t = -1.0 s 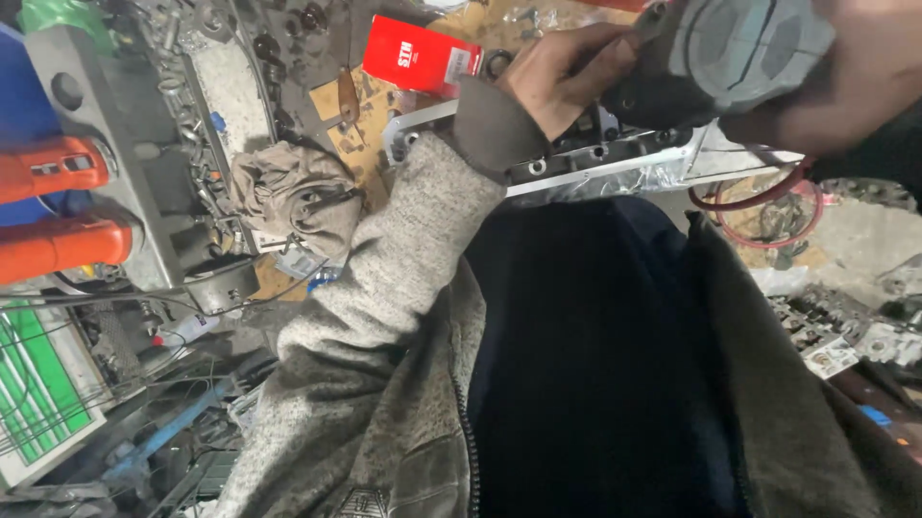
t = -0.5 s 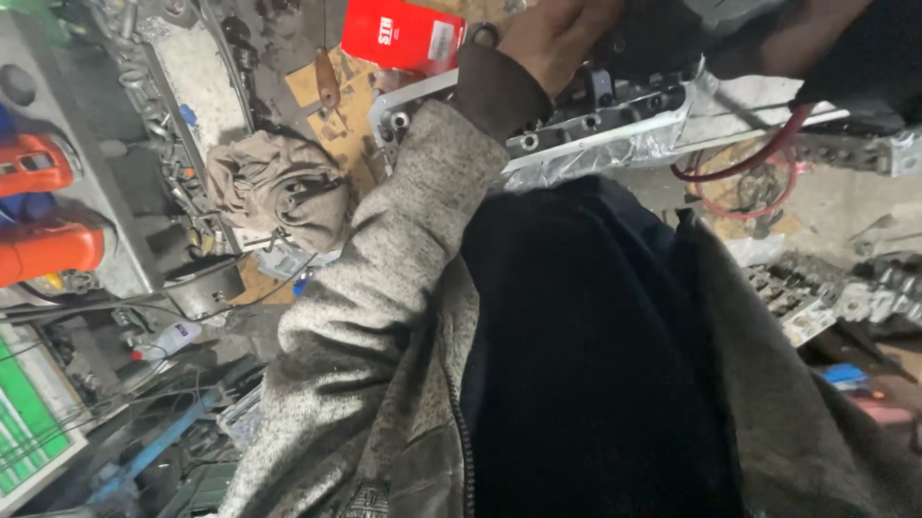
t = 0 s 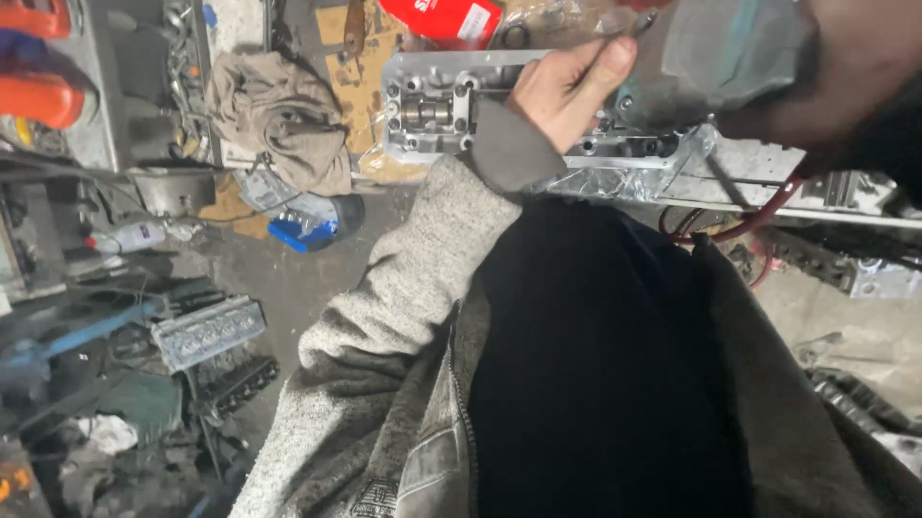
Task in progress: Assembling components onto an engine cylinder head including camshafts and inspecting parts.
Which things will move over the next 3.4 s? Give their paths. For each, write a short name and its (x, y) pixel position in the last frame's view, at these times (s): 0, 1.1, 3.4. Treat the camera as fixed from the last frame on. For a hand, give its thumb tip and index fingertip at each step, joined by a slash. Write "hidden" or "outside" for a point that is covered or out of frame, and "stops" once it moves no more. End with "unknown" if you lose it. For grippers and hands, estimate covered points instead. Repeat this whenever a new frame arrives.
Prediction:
grey pneumatic impact wrench: (713, 60) (587, 8) (519, 11)
left hand: (618, 50)/(629, 62) outside/(531, 15) (433, 16)/(462, 49)

